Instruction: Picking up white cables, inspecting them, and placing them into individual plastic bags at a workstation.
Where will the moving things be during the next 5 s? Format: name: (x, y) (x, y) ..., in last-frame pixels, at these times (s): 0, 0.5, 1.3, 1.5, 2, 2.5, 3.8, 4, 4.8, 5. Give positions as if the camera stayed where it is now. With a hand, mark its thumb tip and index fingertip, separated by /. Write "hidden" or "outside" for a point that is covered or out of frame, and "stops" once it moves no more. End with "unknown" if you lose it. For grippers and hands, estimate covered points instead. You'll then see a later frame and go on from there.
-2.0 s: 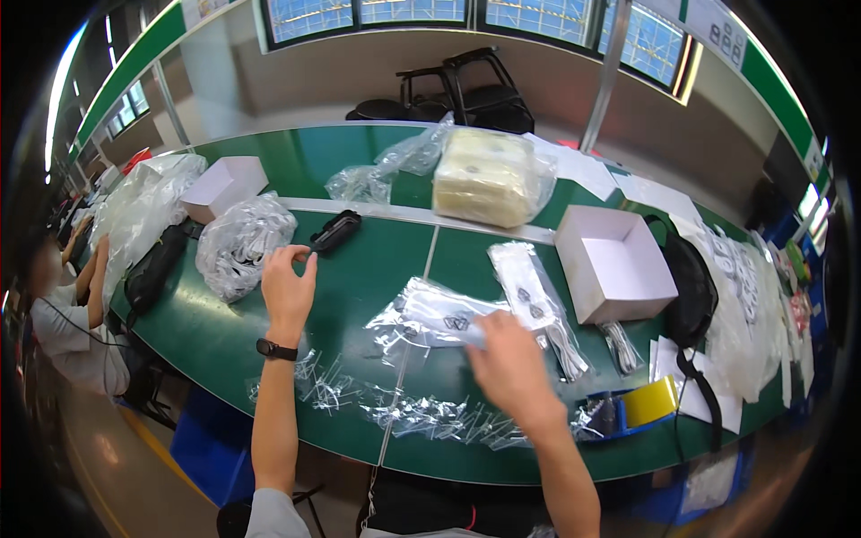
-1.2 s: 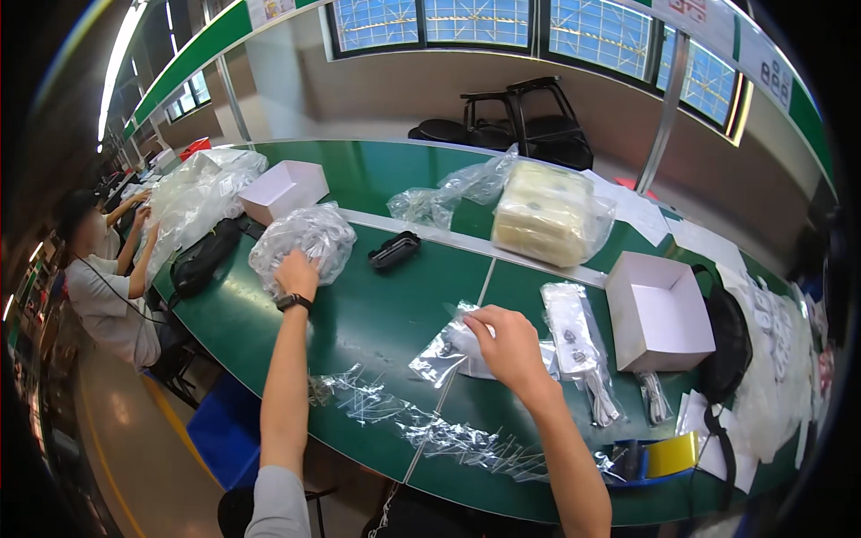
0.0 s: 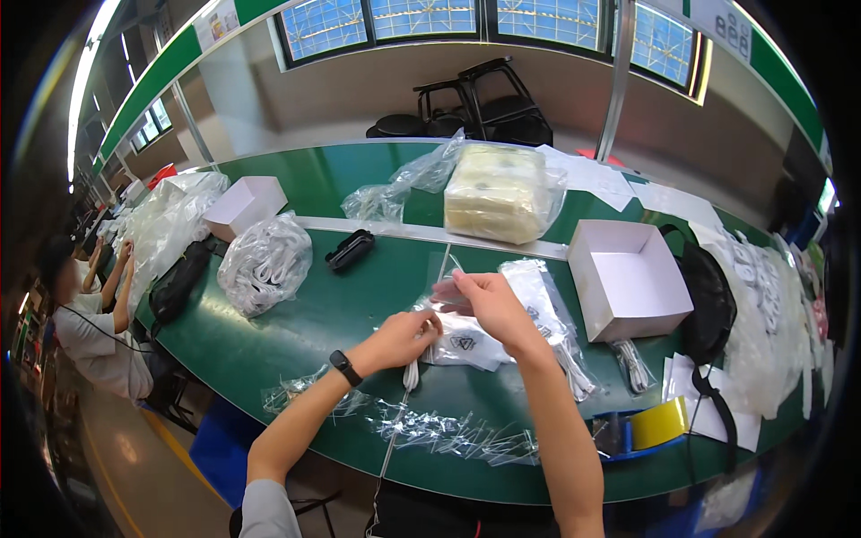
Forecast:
coiled white cable: (412, 371) (403, 336) (393, 332) (386, 322) (464, 263) (459, 255) (435, 291) (442, 292) (432, 323) (427, 310)
small clear plastic bag: (447, 285) (442, 257) (401, 269) (384, 266) (381, 266) (405, 286) (387, 324) (396, 328) (392, 357) (404, 349)
left hand: (437, 330)/(438, 329) (404, 261)/(453, 294) (386, 268)/(399, 268) (366, 262)/(380, 259) (376, 263)/(377, 264) (395, 277)/(408, 282) (402, 295)/(421, 310) (407, 295)/(428, 311) (419, 321)/(435, 322) (424, 315)/(440, 312)
right hand: (469, 259)/(445, 279) (455, 271)/(442, 252) (393, 345)/(413, 334) (379, 337)/(383, 329) (468, 264)/(465, 262) (471, 256)/(470, 255) (453, 280)/(446, 278) (461, 285)/(450, 282) (448, 316)/(442, 304) (447, 300)/(446, 280)

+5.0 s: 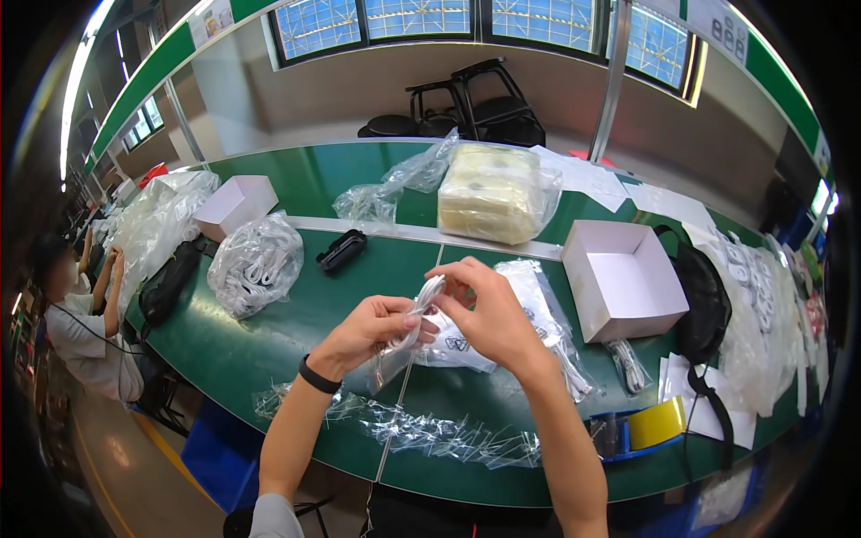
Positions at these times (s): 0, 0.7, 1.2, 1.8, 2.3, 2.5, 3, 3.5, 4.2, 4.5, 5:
coiled white cable: (418, 312) (418, 323) (414, 305) (420, 295) (418, 301) (416, 300) (410, 293) (407, 281) (431, 300) (416, 296) (428, 314)
small clear plastic bag: (396, 352) (402, 345) (407, 316) (419, 312) (415, 312) (412, 311) (406, 306) (413, 304) (430, 317) (417, 315) (420, 330)
left hand: (415, 317)/(431, 314) (415, 307)/(431, 308) (402, 291)/(409, 290) (395, 291)/(402, 291) (393, 290)/(399, 292) (391, 288)/(397, 290) (384, 286)/(388, 285) (416, 303)/(421, 293) (436, 323)/(438, 303) (420, 315)/(422, 290) (418, 307)/(426, 300)
right hand: (439, 302)/(438, 281) (435, 296)/(443, 292) (426, 293)/(433, 279) (429, 288)/(432, 282) (430, 294)/(437, 288) (431, 295)/(436, 289) (431, 293)/(434, 284) (429, 289)/(434, 280) (444, 276)/(445, 274) (432, 282)/(437, 282) (425, 287)/(431, 278)

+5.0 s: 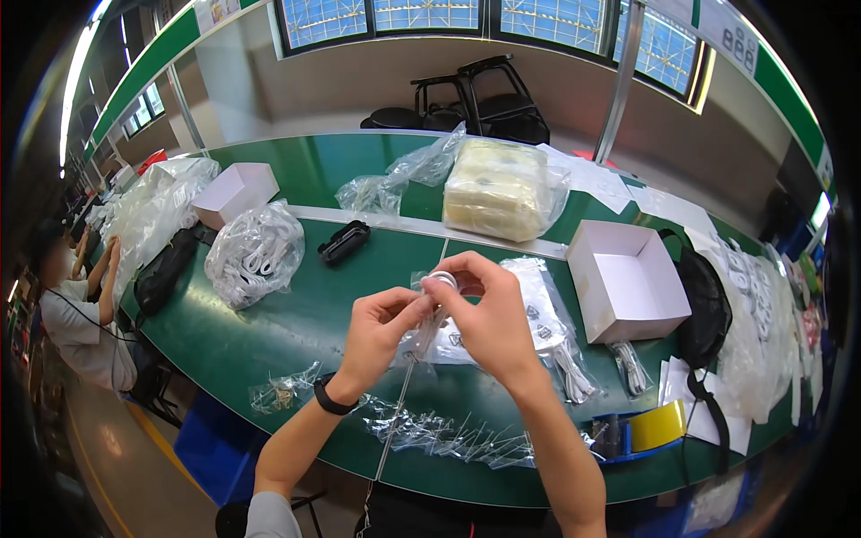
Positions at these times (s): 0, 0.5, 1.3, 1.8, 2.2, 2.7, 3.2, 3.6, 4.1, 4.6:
coiled white cable: (433, 309) (445, 294) (420, 330) (423, 318) (410, 333) (434, 336) (596, 368) stops
small clear plastic bag: (425, 325) (436, 307) (422, 313) (418, 313) (407, 329) (429, 320) (595, 365) stops
coiled white cable: hidden hidden hidden hidden hidden hidden hidden hidden (244, 253) (305, 354)
small clear plastic bag: hidden hidden hidden hidden hidden hidden hidden hidden (432, 317) (428, 287)
left hand: (424, 302)/(432, 295) (438, 312)/(450, 307) (430, 304)/(437, 298) (405, 286)/(416, 289) (402, 295)/(412, 300) (410, 299)/(421, 301) (282, 254)/(275, 251) (281, 267)/(273, 254) (254, 269)/(254, 259) (340, 346)/(329, 345)
right hand: (434, 281)/(438, 272) (462, 259)/(467, 256) (437, 296)/(446, 291) (442, 286)/(449, 284) (430, 295)/(439, 290) (454, 298)/(458, 293) (574, 328)/(589, 314) (432, 342)/(435, 324) (444, 320)/(449, 322) (449, 277)/(454, 298)

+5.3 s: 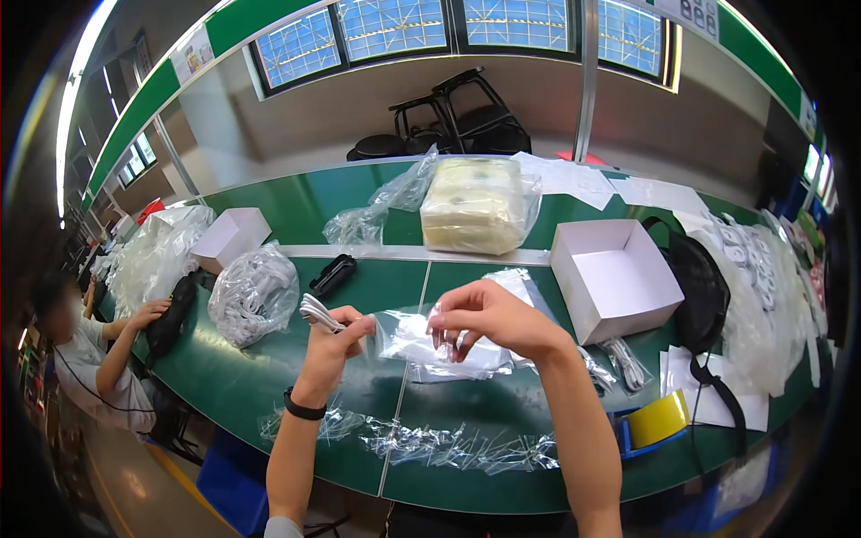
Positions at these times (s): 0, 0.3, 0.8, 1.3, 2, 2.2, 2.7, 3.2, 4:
coiled white cable: (321, 316) (310, 348) (336, 325) (396, 296) (423, 292) (422, 297) (407, 331) (396, 354) (490, 308)
small clear plastic bag: (404, 332) (413, 314) (389, 309) (392, 336) (405, 337) (405, 342) (401, 342) (393, 351) (490, 304)
left hand: (369, 323)/(366, 332) (363, 324)/(352, 296) (386, 317)/(392, 321) (413, 340)/(414, 334) (403, 339)/(402, 335) (406, 344)/(408, 338) (399, 338)/(402, 321) (383, 327)/(391, 318) (350, 312)/(367, 312)
right hand: (429, 323)/(436, 343) (422, 298)/(422, 316) (400, 294)/(412, 303) (398, 311)/(406, 294) (422, 288)/(447, 292) (419, 291)/(445, 295) (399, 321)/(428, 323) (395, 332)/(409, 315) (497, 280)/(488, 276)

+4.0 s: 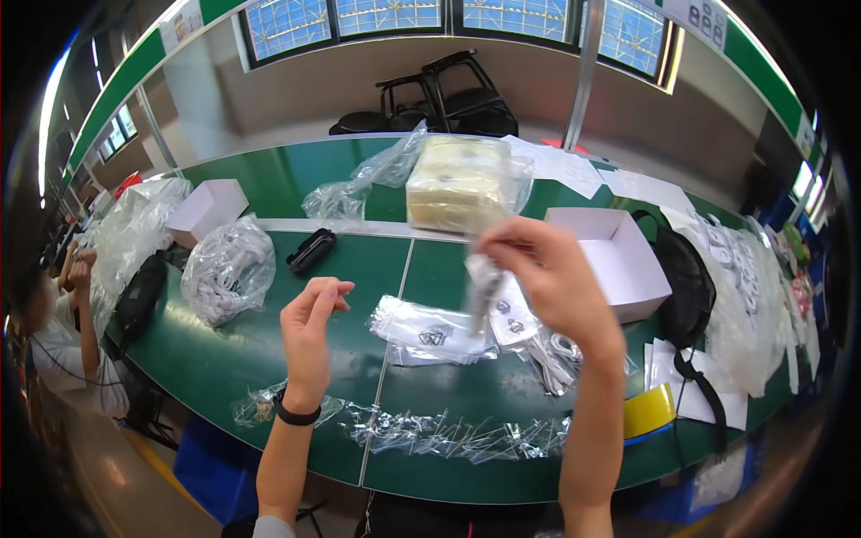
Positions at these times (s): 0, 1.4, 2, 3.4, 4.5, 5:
coiled white cable: (483, 289) (566, 353) stops
small clear plastic bag: (483, 285) (564, 350) stops
coiled white cable: hidden hidden (211, 300) (333, 306) (424, 249) (418, 264)
small clear plastic bag: hidden (401, 317) (412, 282) (378, 297) (400, 344) (401, 351)
left hand: (331, 289)/(349, 290) (241, 279)/(228, 275) (213, 314)/(207, 301) (376, 306)/(381, 297) (386, 312)/(421, 304) (393, 318)/(422, 302)
right hand: (491, 260)/(482, 256) (416, 331)/(420, 330) (428, 278)/(434, 280) (381, 287)/(397, 280) (439, 245)/(443, 238) (431, 249)/(433, 254)

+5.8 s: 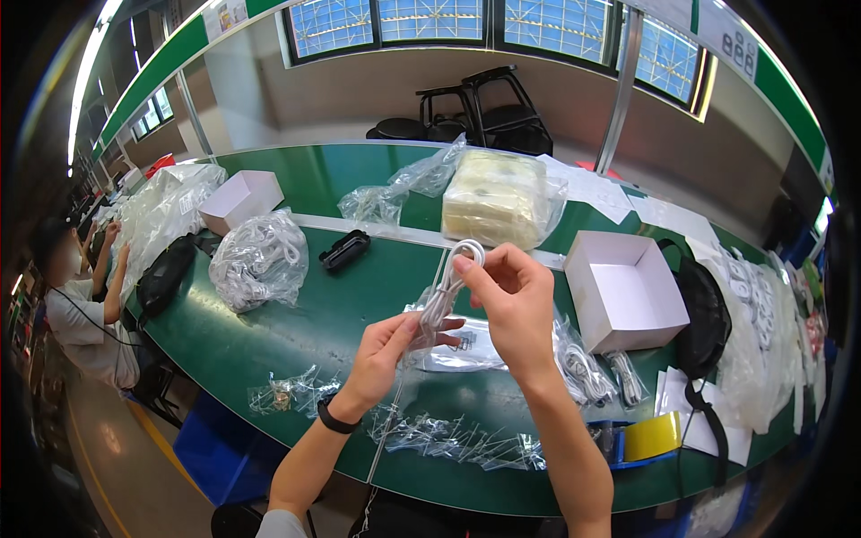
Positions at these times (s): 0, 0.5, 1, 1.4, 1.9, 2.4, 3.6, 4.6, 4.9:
coiled white cable: (448, 285) (448, 271) (445, 284) (434, 313) (416, 348) (386, 346) (571, 369) stops
small clear plastic bag: (422, 330) (430, 347) (420, 341) (430, 355) (414, 345) (383, 342) (570, 364) stops
coiled white cable: hidden hidden hidden hidden hidden hidden hidden (263, 298) (431, 389)
small clear plastic bag: hidden hidden hidden hidden hidden hidden hidden (457, 326) (448, 390)
left hand: (413, 317)/(446, 311) (419, 320)/(443, 305) (410, 314)/(440, 304) (417, 320)/(439, 317) (406, 311)/(435, 314) (356, 308)/(403, 323) (279, 282)/(266, 272) (272, 302)/(263, 295) (419, 394)/(438, 372)
right hand: (458, 262)/(465, 275) (463, 259)/(464, 271) (460, 261)/(465, 278) (431, 290)/(453, 301) (429, 298)/(442, 296) (392, 371)/(384, 332) (429, 343)/(441, 341) (474, 293)/(474, 290) (456, 306)/(456, 310)

